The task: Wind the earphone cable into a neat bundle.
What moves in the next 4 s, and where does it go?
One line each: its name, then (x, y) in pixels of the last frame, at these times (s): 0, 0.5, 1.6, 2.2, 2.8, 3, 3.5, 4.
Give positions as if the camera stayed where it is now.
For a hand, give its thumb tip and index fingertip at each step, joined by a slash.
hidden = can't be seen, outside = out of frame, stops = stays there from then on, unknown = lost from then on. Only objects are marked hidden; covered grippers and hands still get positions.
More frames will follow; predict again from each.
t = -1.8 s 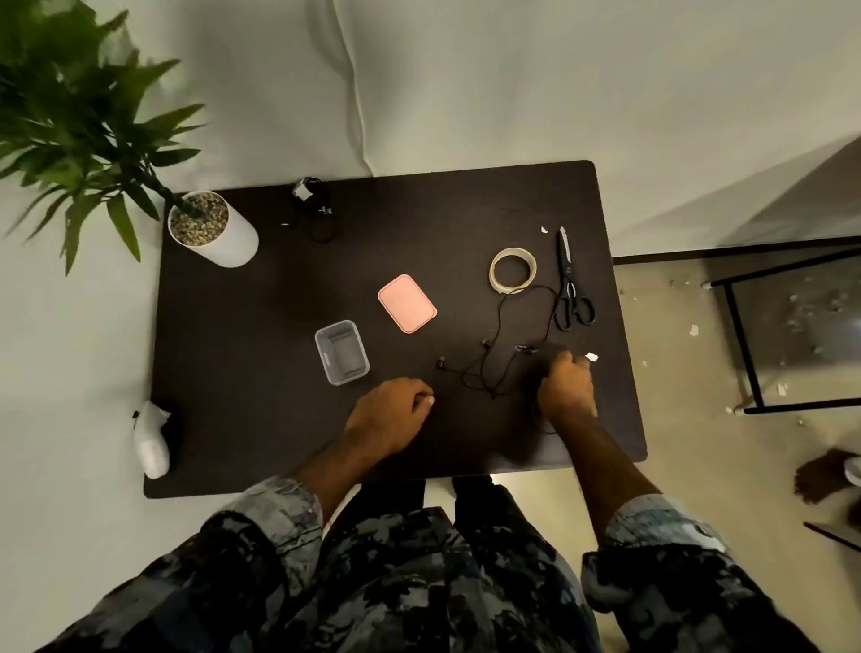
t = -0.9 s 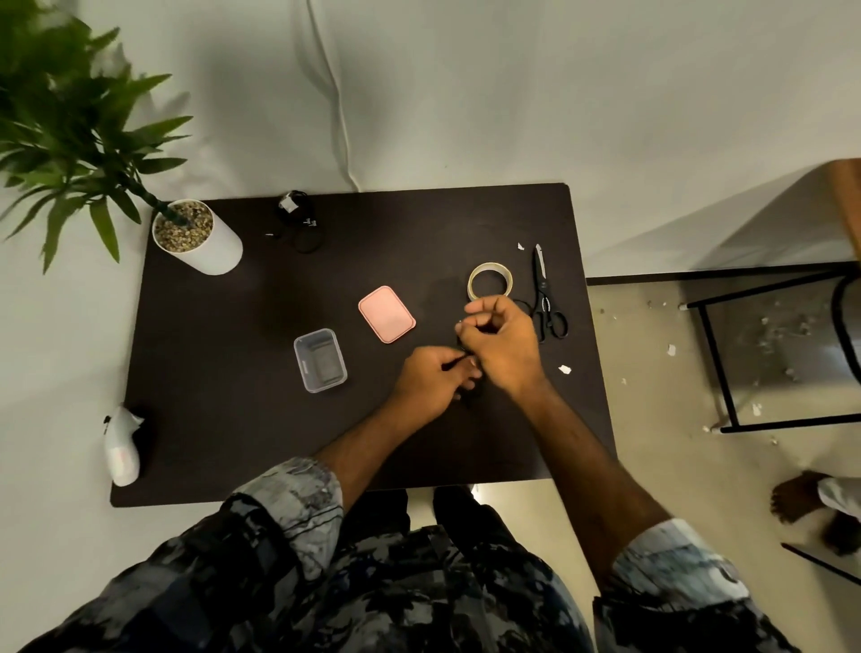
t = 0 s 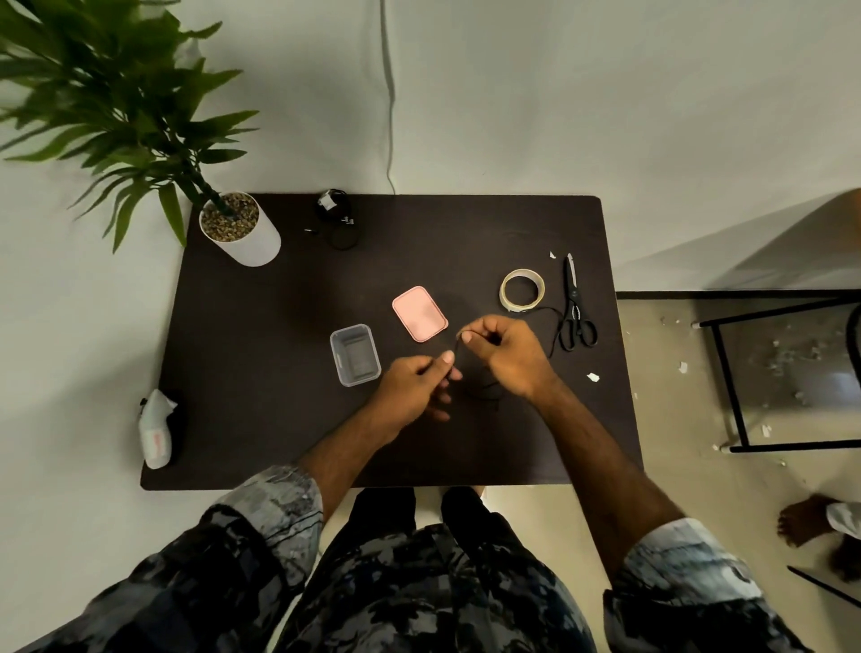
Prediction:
black wired earphones: (464, 361) (429, 332) (386, 357) (398, 344) (405, 342) (416, 337) (401, 339) (401, 323)
left hand: (450, 357)/(458, 377) (386, 301)/(396, 315) (374, 293)/(391, 312) (392, 325)/(404, 345) (390, 318)/(394, 344) (392, 311)/(407, 339) (377, 310)/(399, 337) (392, 314)/(406, 340)
right hand: (465, 335)/(461, 341) (436, 327)/(437, 342) (389, 369)/(393, 382) (395, 352)/(400, 377) (391, 353)/(399, 368) (396, 341)/(405, 353) (416, 323)/(420, 330) (395, 320)/(407, 341)

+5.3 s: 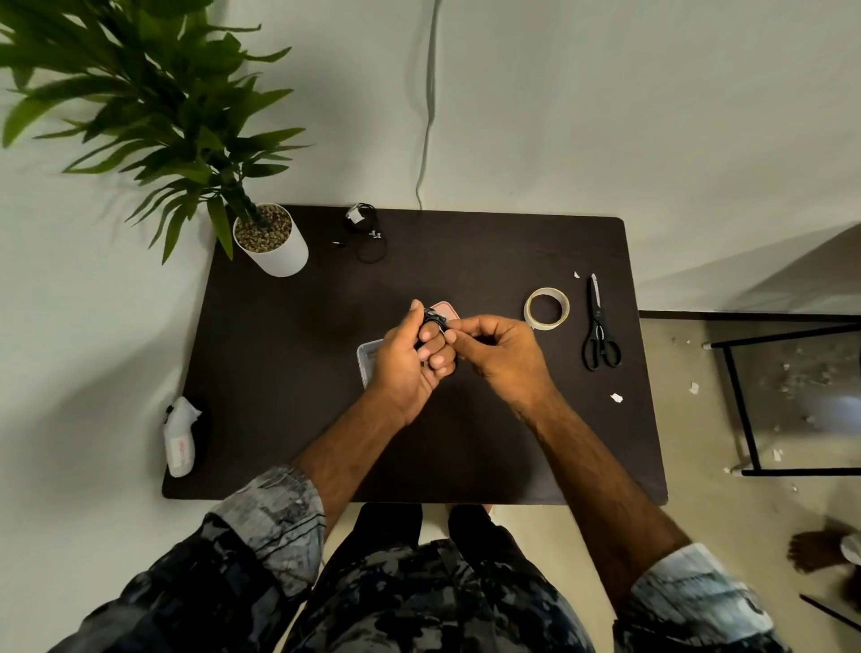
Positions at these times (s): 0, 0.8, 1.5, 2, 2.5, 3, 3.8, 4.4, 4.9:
black wired earphones: (436, 326) (451, 337) (468, 349) (466, 349) (475, 348) (483, 364) (496, 357) (501, 346) (495, 321)
left hand: (416, 305)/(428, 341) (416, 311)/(437, 322) (451, 321)/(480, 357) (458, 324)/(474, 347) (461, 327)/(467, 355) (474, 335)/(480, 359) (485, 334)/(490, 353) (489, 327)/(495, 349) (485, 304)/(488, 325)
right hand: (454, 338)/(449, 331) (468, 333)/(465, 330) (485, 336)/(482, 335) (484, 338)/(483, 337) (496, 344)/(496, 341) (487, 342)/(475, 323) (503, 344)/(497, 326) (523, 329)/(517, 334) (532, 335)/(537, 317)

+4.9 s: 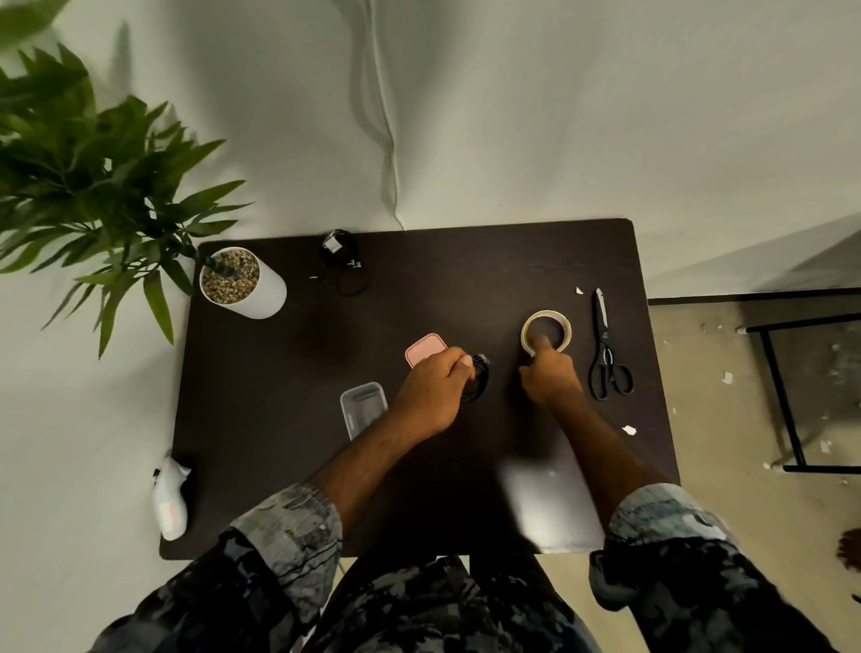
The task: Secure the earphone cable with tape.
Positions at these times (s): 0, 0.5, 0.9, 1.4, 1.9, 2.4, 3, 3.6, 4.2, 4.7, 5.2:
black wired earphones: (476, 376) (475, 365) (498, 338) (516, 372) (503, 380) (490, 383) (484, 394) (499, 403) (491, 396) (491, 368) (478, 356)
roll of masking tape: (546, 333) (522, 344) (519, 358) (526, 414) (503, 422) (491, 431) (491, 440) (487, 452) (487, 444) (492, 420) (483, 401)
black-handled scissors: (605, 350) (605, 350) (605, 350) (605, 350) (605, 350) (605, 350) (605, 350) (605, 350) (605, 350) (606, 344) (593, 366)
left hand: (464, 358)/(470, 380) (468, 345)/(476, 368) (495, 342)/(493, 354) (506, 385)/(506, 388) (489, 389)/(483, 378) (481, 382)/(472, 383) (475, 386)/(468, 390) (496, 394)/(505, 400) (511, 395)/(506, 402) (508, 370)/(501, 380) (497, 362)/(491, 371)
right hand: (528, 371)/(534, 347) (516, 375)/(530, 364) (513, 396)/(529, 383) (515, 435)/(516, 403) (507, 413)/(516, 403) (517, 413)/(518, 419) (521, 411)/(524, 418) (522, 402)/(523, 407) (529, 384)/(528, 389) (594, 380)/(610, 370) (596, 395)/(629, 399)

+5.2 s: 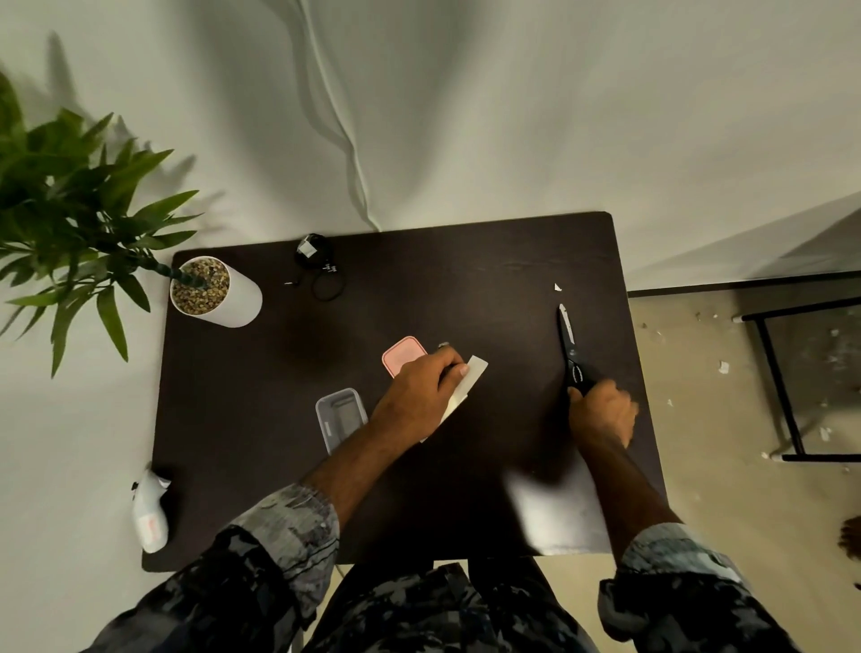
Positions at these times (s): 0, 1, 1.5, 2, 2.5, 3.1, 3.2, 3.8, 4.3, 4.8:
black wired earphones: (445, 361) (424, 374) (419, 382) (418, 391) (416, 393) (412, 392) (412, 392) (433, 401) (447, 416) (453, 415)
roll of masking tape: (448, 408) (425, 399) (422, 408) (423, 413) (423, 413) (424, 420) (425, 420) (438, 425) (454, 417) (456, 412)
black-handled scissors: (573, 364) (477, 460) (466, 467) (473, 480) (475, 487) (474, 485) (475, 484) (510, 469) (537, 454) (534, 452)
small piece of masking tape: hidden hidden hidden hidden hidden hidden hidden (490, 395) (532, 398) (530, 396)
left hand: (464, 367)/(460, 375) (416, 365)/(422, 345) (405, 383)/(402, 346) (408, 384)/(396, 350) (404, 386)/(395, 354) (398, 392)/(392, 358) (399, 393)/(393, 359) (424, 407)/(421, 377) (444, 419)/(441, 385) (448, 411)/(447, 401)
right hand: (575, 394)/(609, 397) (476, 505)/(475, 470) (465, 495)/(473, 485) (467, 497)/(484, 490) (471, 501)/(486, 493) (472, 502)/(493, 499) (473, 502)/(496, 499) (506, 485)/(533, 493) (533, 477)/(560, 486) (527, 484)/(572, 464)

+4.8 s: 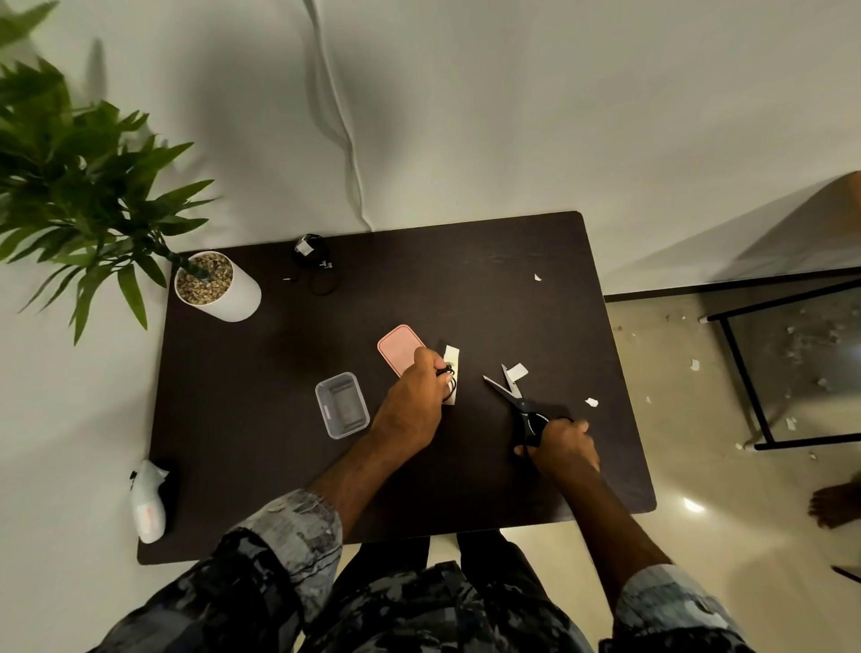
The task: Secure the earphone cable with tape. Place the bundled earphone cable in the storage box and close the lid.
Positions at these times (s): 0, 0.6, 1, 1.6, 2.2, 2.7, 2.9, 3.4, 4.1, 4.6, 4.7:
black wired earphones: (448, 380) (454, 380) (447, 385) (435, 388) (409, 385) (396, 386) (390, 387) (367, 382) (372, 380) (380, 392) (382, 392)
black-handled scissors: (523, 408) (527, 414) (520, 409) (503, 454) stops
small piece of masking tape: (517, 373) (518, 380) (506, 369) (508, 380) (508, 381) (450, 328) (392, 323) (367, 333) (379, 344) (383, 354) (387, 354)
left hand: (444, 376)/(443, 368) (448, 376)/(450, 371) (444, 376)/(445, 374) (429, 381)/(431, 378) (406, 381)/(408, 379) (391, 374)/(392, 378) (384, 367)/(386, 369) (354, 356)/(363, 354) (363, 360)/(374, 374) (366, 364)/(389, 374) (368, 364)/(390, 372)
right hand: (517, 453)/(558, 435) (529, 462)/(566, 433) (523, 449)/(551, 439) (510, 400)/(522, 397) (515, 385)/(515, 383) (435, 357)/(452, 333) (386, 379)/(400, 332) (364, 369)/(378, 333) (376, 364)/(385, 346) (379, 375)/(385, 353) (380, 374)/(388, 352)

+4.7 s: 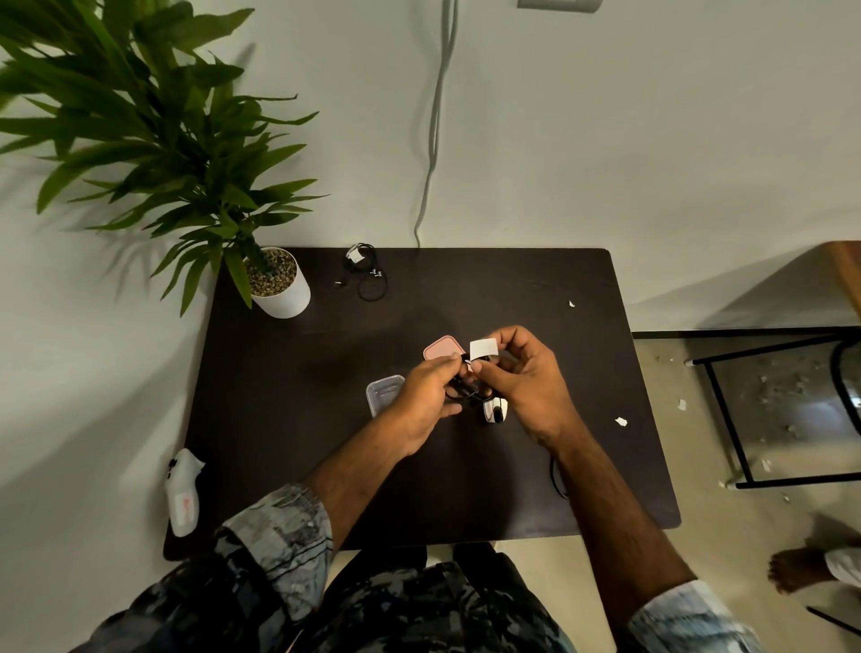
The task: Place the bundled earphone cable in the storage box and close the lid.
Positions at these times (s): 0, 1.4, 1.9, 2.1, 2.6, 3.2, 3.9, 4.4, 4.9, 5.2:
black wired earphones: (472, 385) (498, 400) (496, 401) (497, 396) (493, 381) (493, 382) (509, 371) (517, 377) (492, 372) (488, 396)
small piece of masking tape: (484, 349) (500, 369) (503, 371) (504, 366) (515, 357) (509, 360) (521, 347) (526, 356) (518, 359) (503, 362)
left hand: (457, 359)/(477, 368) (487, 369)/(497, 387) (493, 371)/(502, 385) (487, 367)/(495, 382) (475, 362)/(486, 376) (473, 367)/(483, 381) (498, 371)/(494, 371) (512, 394)/(501, 392) (486, 367)/(486, 390) (486, 364)/(489, 388)
right hand: (474, 367)/(483, 347) (503, 372)/(506, 372) (508, 371)/(508, 374) (507, 367)/(505, 368) (513, 363)/(514, 361) (504, 368)/(492, 371) (517, 359)/(511, 362) (523, 369)/(515, 372) (515, 368)/(515, 363) (501, 372)/(500, 368)

